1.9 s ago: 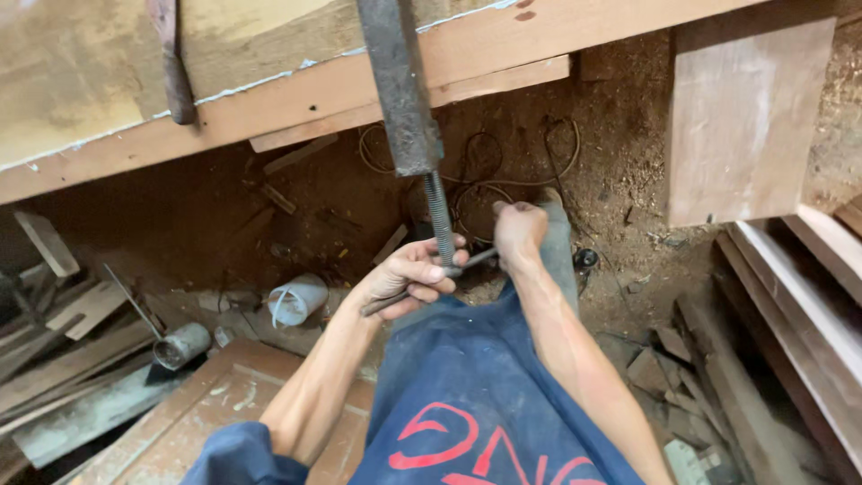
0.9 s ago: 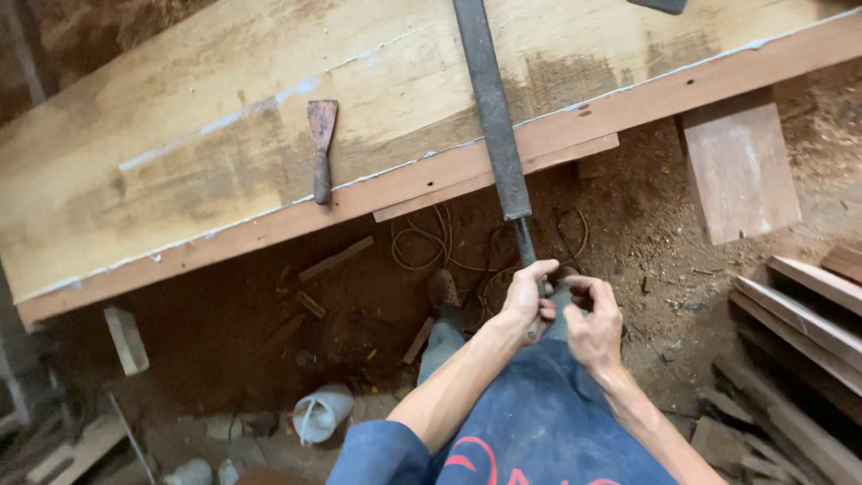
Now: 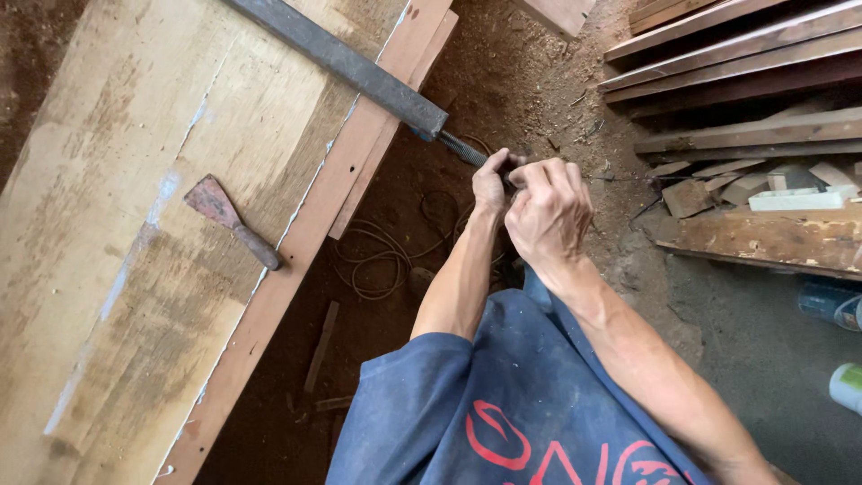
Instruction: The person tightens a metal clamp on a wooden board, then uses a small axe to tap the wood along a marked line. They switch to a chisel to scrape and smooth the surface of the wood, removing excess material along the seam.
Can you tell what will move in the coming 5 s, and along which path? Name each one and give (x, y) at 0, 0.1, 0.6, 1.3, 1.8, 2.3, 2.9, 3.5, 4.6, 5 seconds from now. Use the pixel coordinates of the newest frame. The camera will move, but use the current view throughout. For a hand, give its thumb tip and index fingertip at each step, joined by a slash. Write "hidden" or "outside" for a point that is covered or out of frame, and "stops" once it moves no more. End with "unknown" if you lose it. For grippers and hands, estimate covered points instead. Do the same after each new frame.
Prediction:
metal clamp screw with T-handle: (509, 171) (506, 169) (499, 156) (541, 168) (559, 148) (545, 153) (555, 161) (544, 158) (540, 194) (533, 203)
left hand: (505, 147)/(514, 157) (508, 146)/(517, 159) (530, 159)/(514, 163) (532, 168)/(518, 175) (538, 162)/(529, 174) (484, 181)/(492, 179) (490, 186)/(514, 143) (505, 171)/(501, 168) (530, 160)/(523, 172) (492, 190)/(488, 173)
right hand: (538, 186)/(523, 178) (541, 168)/(524, 163) (558, 104)/(547, 133) (600, 61)/(588, 75) (583, 60)/(583, 67) (568, 64)/(571, 74) (576, 67)/(575, 84) (557, 83)/(561, 100) (518, 153)/(517, 159) (504, 173)/(508, 180)

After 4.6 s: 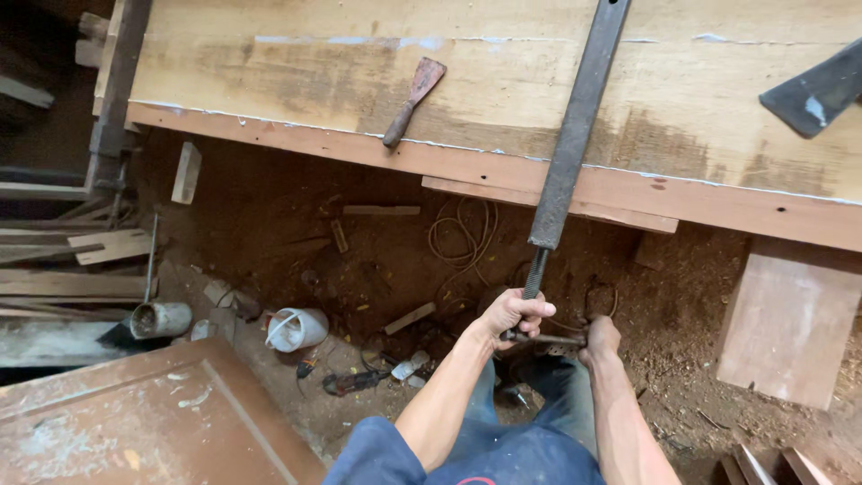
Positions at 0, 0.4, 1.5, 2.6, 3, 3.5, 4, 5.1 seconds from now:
metal clamp screw with T-handle: (537, 337) (516, 325) (531, 300) (472, 300) (534, 291) (529, 301) (542, 300) (539, 314)
left hand: (550, 307)/(537, 304) (495, 270)/(518, 265) (491, 253)/(484, 285) (524, 266)/(527, 261) (557, 308)/(555, 314) (541, 288)/(564, 302) (592, 295)/(576, 307) (523, 275)/(513, 280)
right hand: (592, 311)/(584, 312) (555, 296)/(547, 302) (540, 282)/(540, 289) (453, 311)/(463, 304) (482, 312)/(486, 304) (524, 331)/(523, 319) (560, 354)/(537, 341) (706, 339)/(688, 334)

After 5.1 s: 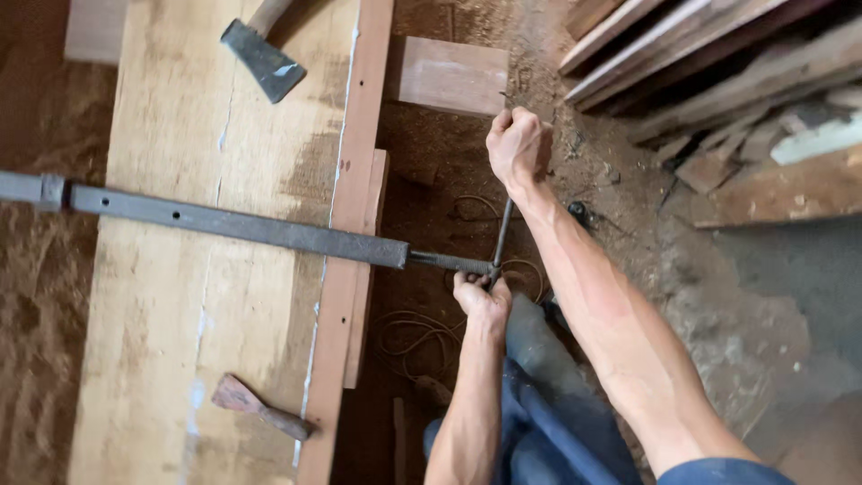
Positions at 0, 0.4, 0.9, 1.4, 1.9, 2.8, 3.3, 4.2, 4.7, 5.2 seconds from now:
metal clamp screw with T-handle: (500, 247) (495, 246) (492, 259) (495, 260) (507, 253) (506, 251) (514, 254) (515, 271) (498, 287) (497, 302)
left hand: (464, 267)/(470, 275) (453, 269)/(463, 273) (451, 280)/(464, 277) (457, 293)/(465, 292) (453, 299)/(465, 296) (468, 306)/(476, 301) (484, 312)/(491, 308) (481, 293)/(484, 297) (464, 319)/(469, 339) (476, 315)/(467, 323)
right hand: (506, 111)/(504, 124) (470, 141)/(481, 153) (489, 155)/(499, 164) (486, 161)/(494, 164) (480, 167)/(487, 163) (480, 169)/(488, 172) (486, 187)/(496, 189) (513, 208)/(509, 208) (513, 213)/(508, 210) (501, 160)/(495, 158)

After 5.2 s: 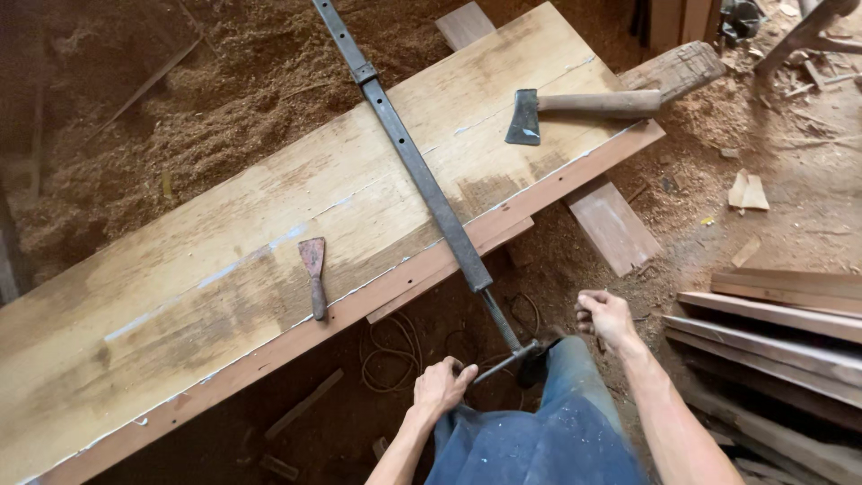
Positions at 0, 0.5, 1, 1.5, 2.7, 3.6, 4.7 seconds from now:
metal clamp screw with T-handle: (504, 364) (570, 401) stops
small axe with wooden handle: (576, 105) (575, 149) (591, 182) (623, 129) (625, 100) (572, 174) (569, 172)
left hand: (474, 366)/(459, 368) (536, 298)/(530, 302) (536, 234)/(531, 236) (504, 182)/(497, 191) (514, 176)/(507, 187) stops
right hand: (584, 299)/(580, 295) (593, 167)/(577, 138) (606, 204)/(591, 203) (612, 163)/(618, 136) (623, 122)/(633, 112) (587, 149)/(592, 156) (567, 186)/(577, 167)

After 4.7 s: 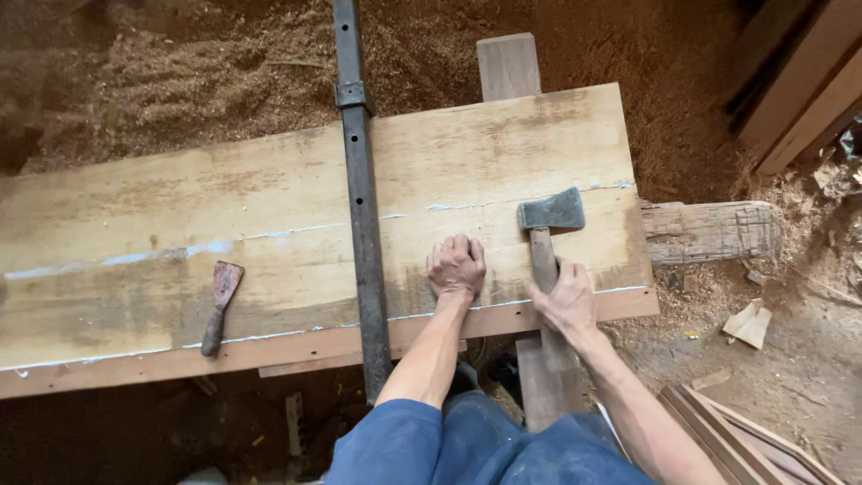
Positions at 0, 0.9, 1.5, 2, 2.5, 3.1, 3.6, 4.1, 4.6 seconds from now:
small axe with wooden handle: (545, 263) (649, 303) (620, 238) (627, 243) (642, 232) (622, 224) (683, 139) (632, 224) (795, 74)
left hand: (474, 242)/(465, 247) (511, 293)/(472, 291) (534, 328)/(514, 331) (593, 288)/(604, 264) (581, 296)/(583, 271) (582, 291)/(592, 270) (583, 292)/(590, 270) (589, 291)/(596, 272) (584, 290)/(588, 272)
right hand: (533, 279)/(560, 259) (654, 334)/(650, 302) (637, 254)/(635, 233) (641, 257)/(622, 236) (655, 248)/(634, 228) (631, 233)/(623, 215) (696, 179)/(695, 164) (644, 228)/(620, 209) (749, 147)/(741, 144)

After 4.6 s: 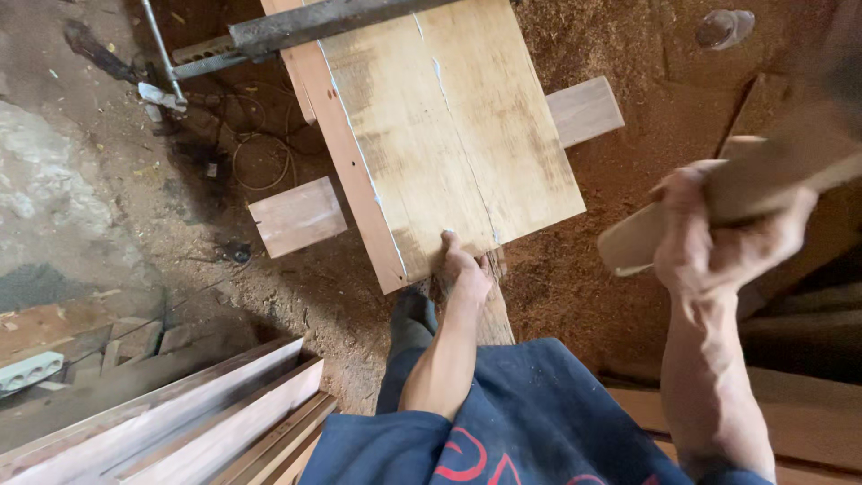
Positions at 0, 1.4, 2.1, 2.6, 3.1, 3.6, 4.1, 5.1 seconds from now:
small axe with wooden handle: (761, 182) (546, 266) (527, 255) (734, 243) (531, 252) (530, 285) (495, 278) (493, 235)
left hand: (442, 229)/(460, 236) (478, 232)/(483, 235) (438, 244)/(453, 259) (443, 245)/(456, 255) (452, 254)/(469, 266) (493, 231)/(494, 195) (485, 227)/(506, 193) (336, 169)/(339, 147)
right hand: (661, 200)/(663, 192) (533, 283)/(540, 277) (521, 281)/(536, 277) (665, 246)/(686, 233) (516, 288)/(529, 282) (508, 292)/(513, 293) (478, 274)/(474, 285) (471, 230)/(479, 232)

